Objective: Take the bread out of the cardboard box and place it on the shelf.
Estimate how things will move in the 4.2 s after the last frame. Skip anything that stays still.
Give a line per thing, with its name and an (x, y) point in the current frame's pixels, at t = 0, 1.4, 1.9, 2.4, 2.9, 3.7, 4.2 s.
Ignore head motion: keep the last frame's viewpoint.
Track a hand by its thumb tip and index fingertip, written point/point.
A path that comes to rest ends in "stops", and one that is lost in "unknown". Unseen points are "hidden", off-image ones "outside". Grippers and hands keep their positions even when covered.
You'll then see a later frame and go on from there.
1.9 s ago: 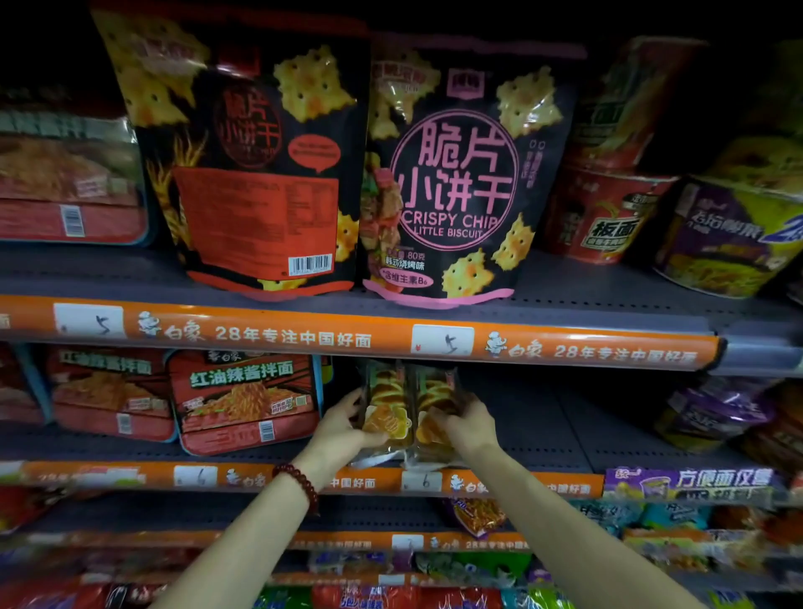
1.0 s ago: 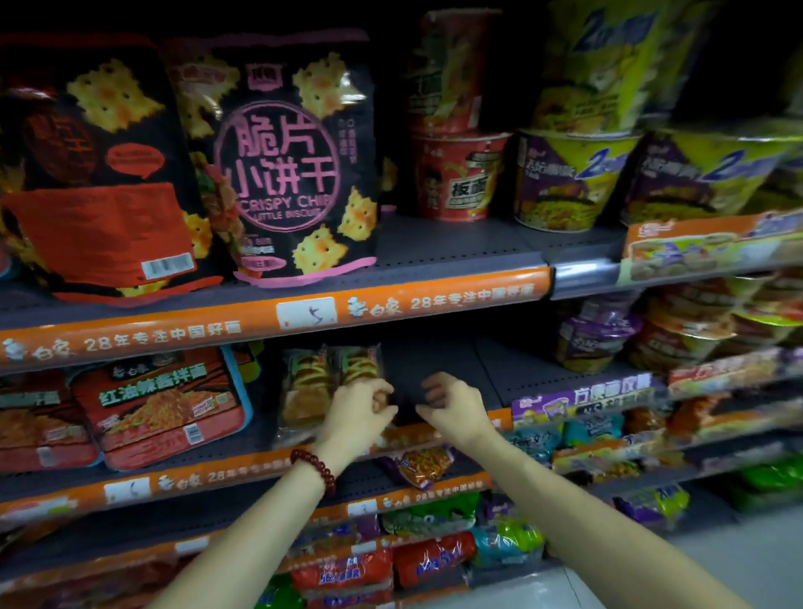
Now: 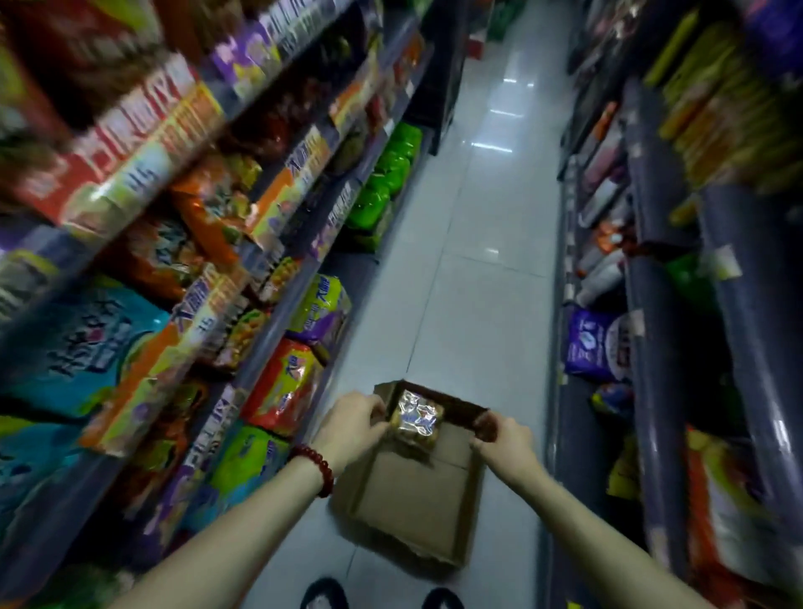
clear bag of sponge cakes with blue label: (417, 417) (412, 422) (443, 441) (449, 444) (452, 444) (447, 419) (389, 399)
clear bag of sponge cakes with blue label: hidden hidden (408, 426) (412, 430) (416, 432) (377, 418) (236, 423)
left hand: (388, 415)/(385, 407) (400, 443)/(401, 433) (406, 433)/(394, 415) (422, 435)/(398, 416) (429, 432)/(414, 426) (391, 421)/(384, 409) (268, 428)/(251, 397)
right hand: (472, 440)/(473, 431) (417, 417)/(439, 413) (447, 432)/(463, 425) (455, 435)/(473, 429) (459, 436)/(476, 429) (463, 414)/(466, 403) (423, 377)/(411, 332)

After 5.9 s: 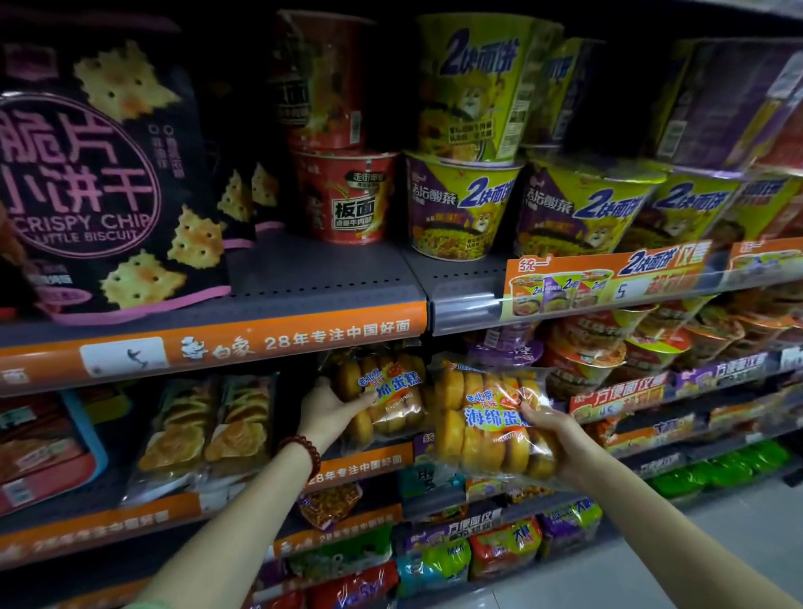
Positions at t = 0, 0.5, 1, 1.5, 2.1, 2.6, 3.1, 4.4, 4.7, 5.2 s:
small clear-wrapped pastry snack pack: (177, 433) (177, 433) (177, 433) (177, 433) (177, 433) (177, 433) (173, 434) (243, 421) (237, 421) (235, 429)
small clear-wrapped pastry snack pack: (241, 427) (241, 427) (241, 427) (241, 427) (241, 427) (240, 418) (223, 426) (292, 417) (288, 416) (292, 423)
clear bag of sponge cakes with blue label: (493, 421) (494, 421) (443, 425) (396, 385) (391, 389) (381, 392) (396, 390) stops
clear bag of sponge cakes with blue label: (380, 393) (390, 393) (360, 397) hidden hidden hidden hidden hidden hidden hidden
left hand: (379, 394)/(351, 383) (379, 449)/(359, 382) (340, 439)/(323, 377) (300, 441)/(273, 407) (294, 444)/(274, 410) (278, 435)/(261, 405) (177, 485)/(161, 434) (236, 467)/(241, 429) (225, 469)/(233, 433) (200, 456)/(200, 431)
right hand: (508, 413)/(497, 412) (508, 408)/(498, 408) (457, 409)/(452, 407) (408, 361)/(414, 354) (401, 427)/(414, 356) (360, 414)/(375, 355) (209, 464)/(243, 412) (290, 451)/(289, 422) (286, 452)/(284, 422) (256, 444)/(265, 419)

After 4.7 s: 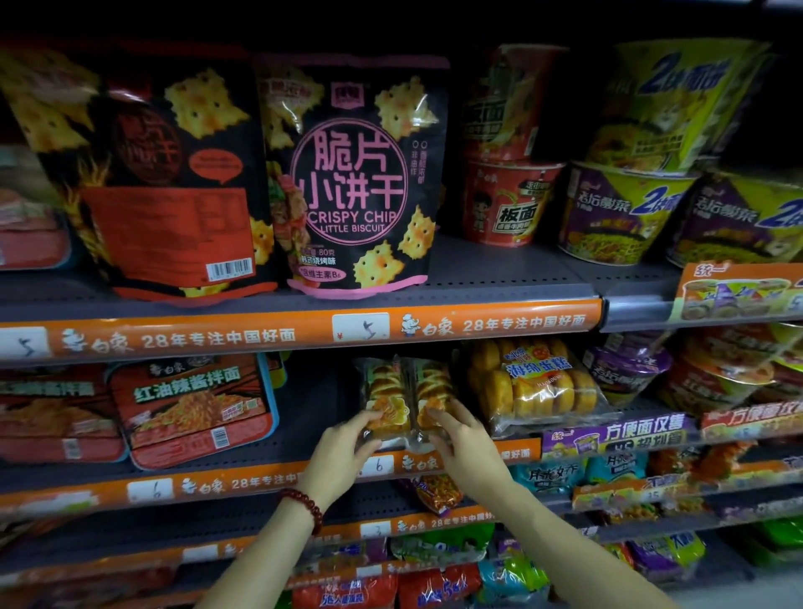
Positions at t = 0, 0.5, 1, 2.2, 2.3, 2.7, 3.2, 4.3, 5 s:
black and red crispy biscuit bag: (153, 176) (153, 176) (153, 176) (195, 197) (186, 198) (71, 170) (196, 200) (278, 201) (294, 200)
left hand: (380, 439)/(383, 410) (390, 420)/(384, 400) (293, 338)/(285, 307) (135, 243)/(106, 220) (118, 243)/(91, 217) outside (171, 247)/(156, 225) (231, 210)/(195, 182) (237, 219)/(228, 194)
right hand: (434, 431)/(427, 404) (438, 414)/(437, 395) (418, 317)/(417, 294) (330, 254)/(434, 162) (330, 253)/(432, 161) (332, 256)/(434, 165) (338, 260)/(436, 168) (332, 256)/(432, 164) (353, 258)/(446, 164)

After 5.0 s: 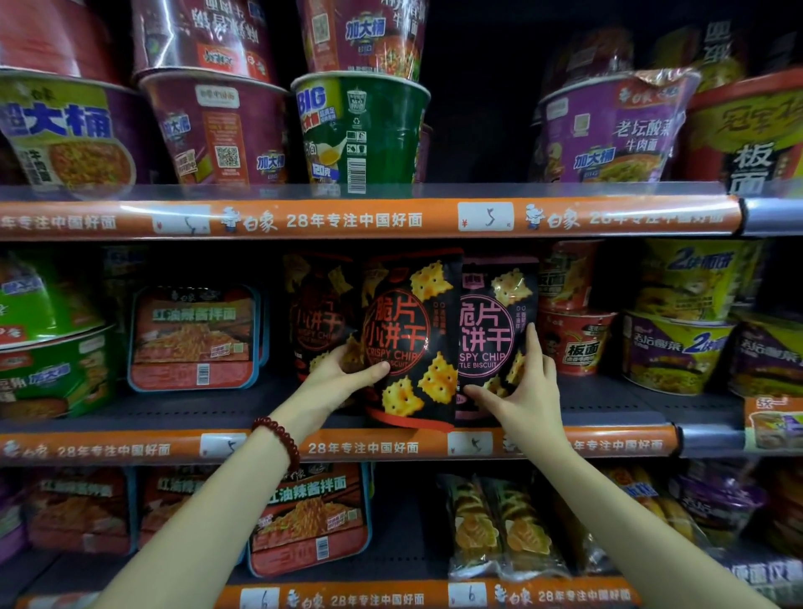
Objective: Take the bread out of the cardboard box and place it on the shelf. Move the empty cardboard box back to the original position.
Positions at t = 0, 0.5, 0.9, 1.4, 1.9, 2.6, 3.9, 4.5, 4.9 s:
black and red crispy biscuit bag: (412, 340) (394, 338) (401, 346) (303, 334) (313, 338) (321, 340) (373, 393) stops
left hand: (392, 360)/(372, 339) (384, 371)/(364, 339) (379, 385)/(374, 337) (279, 378)/(280, 329) (310, 365)/(291, 337) (311, 374)/(296, 348) (654, 577)/(633, 562) outside outside
right hand: (465, 387)/(531, 321) (466, 387)/(531, 321) (465, 387)/(533, 320) (463, 387)/(530, 322) (451, 391)/(516, 321) (445, 395)/(505, 323) (705, 603)/(717, 607) outside outside

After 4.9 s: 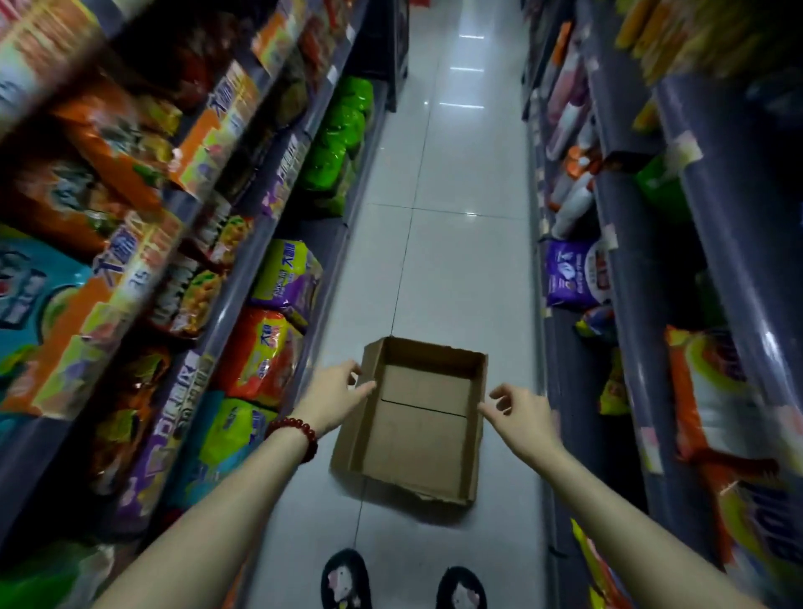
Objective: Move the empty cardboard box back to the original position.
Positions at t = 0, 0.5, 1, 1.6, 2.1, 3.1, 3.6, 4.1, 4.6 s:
open brown cardboard box: (414, 421) (414, 421) (421, 425) (415, 406) (361, 373) outside outside hidden hidden
left hand: (373, 379)/(361, 372) (382, 392)/(373, 382) (377, 392)/(378, 384) (336, 361)/(331, 350) (176, 321)/(184, 312) unknown
right hand: (480, 399)/(490, 393) (460, 411)/(476, 396) (473, 415)/(490, 390) (502, 388)/(528, 343) (512, 287)/(543, 194) (118, 604)/outside outside unknown

